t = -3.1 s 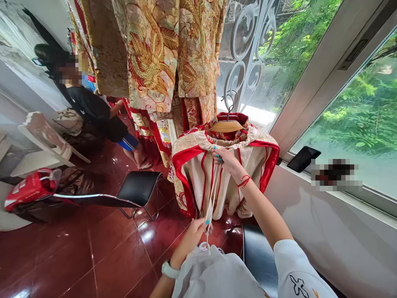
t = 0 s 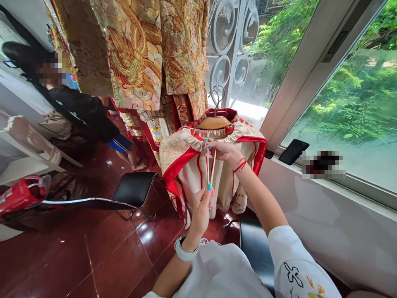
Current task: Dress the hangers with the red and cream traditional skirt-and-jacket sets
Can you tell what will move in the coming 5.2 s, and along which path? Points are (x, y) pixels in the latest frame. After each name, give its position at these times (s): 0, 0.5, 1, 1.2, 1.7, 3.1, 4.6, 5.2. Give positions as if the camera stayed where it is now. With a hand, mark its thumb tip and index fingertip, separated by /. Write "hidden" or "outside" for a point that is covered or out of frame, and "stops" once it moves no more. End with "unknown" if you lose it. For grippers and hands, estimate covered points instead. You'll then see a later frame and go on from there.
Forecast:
cream skirt with red trim and drawstring: (212, 168) (212, 167) (213, 165) (213, 166) (215, 159) (217, 165) (215, 170) (214, 171)
left hand: (212, 184)/(208, 200) (213, 159)/(210, 156) (213, 156)/(213, 165) (213, 156)/(212, 166) (214, 156)/(212, 166) (215, 156)/(211, 168) (204, 154)/(211, 145) (204, 143)/(210, 135)

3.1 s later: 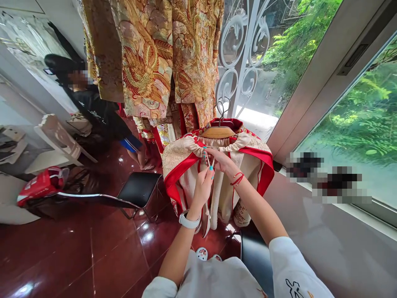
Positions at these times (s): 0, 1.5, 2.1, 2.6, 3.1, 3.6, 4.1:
left hand: (215, 167)/(210, 179) (205, 164)/(212, 156) (205, 153)/(211, 146) (126, 163)/(125, 166) (132, 173)/(125, 172) (203, 183)/(211, 177) (227, 150)/(231, 148)
right hand: (202, 144)/(203, 156) (215, 162)/(211, 167) (221, 162)/(219, 164) (232, 166)/(224, 165) (239, 153)/(236, 155) (255, 152)/(249, 152) (253, 142)/(250, 144)

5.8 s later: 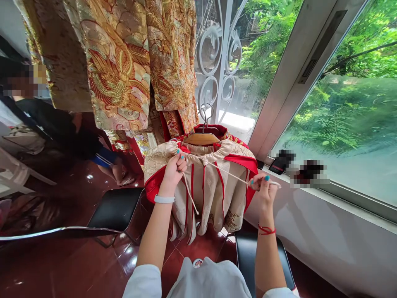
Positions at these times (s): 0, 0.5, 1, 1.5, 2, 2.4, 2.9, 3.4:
left hand: (183, 148)/(180, 159) (209, 166)/(210, 171) (207, 167)/(209, 170) (187, 166)/(191, 168) (198, 165)/(206, 154) (200, 164)/(207, 159) (188, 163)/(191, 166) (193, 164)/(190, 166)
right hand: (266, 175)/(254, 183) (294, 178)/(280, 181) (211, 167)/(208, 161) (223, 168)/(217, 170) (200, 158)/(200, 163) (201, 162)/(200, 166) (223, 154)/(220, 157) (221, 158)/(224, 162)

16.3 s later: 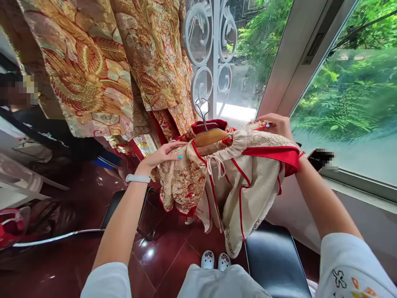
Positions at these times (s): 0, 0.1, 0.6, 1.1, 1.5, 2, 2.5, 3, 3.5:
gold-embroidered cream jacket with red trim: (189, 170) (189, 170) (195, 163) (185, 164) (182, 164) (188, 165) (198, 165) (202, 167) (204, 173)
left hand: (180, 158)/(185, 146) (182, 156)/(186, 144) (249, 151)/(262, 139) (239, 155)/(252, 150) (234, 158)/(242, 153) (239, 154)/(245, 143) (223, 177)/(227, 168) (176, 193)/(173, 180) (190, 191)/(188, 180)
right hand: (260, 123)/(256, 123) (264, 121)/(257, 121) (269, 133)/(273, 133) (264, 157)/(261, 153) (277, 174)/(275, 162) (285, 189)/(277, 172) (243, 204)/(244, 185) (235, 202)/(231, 185) (222, 205)/(220, 187)

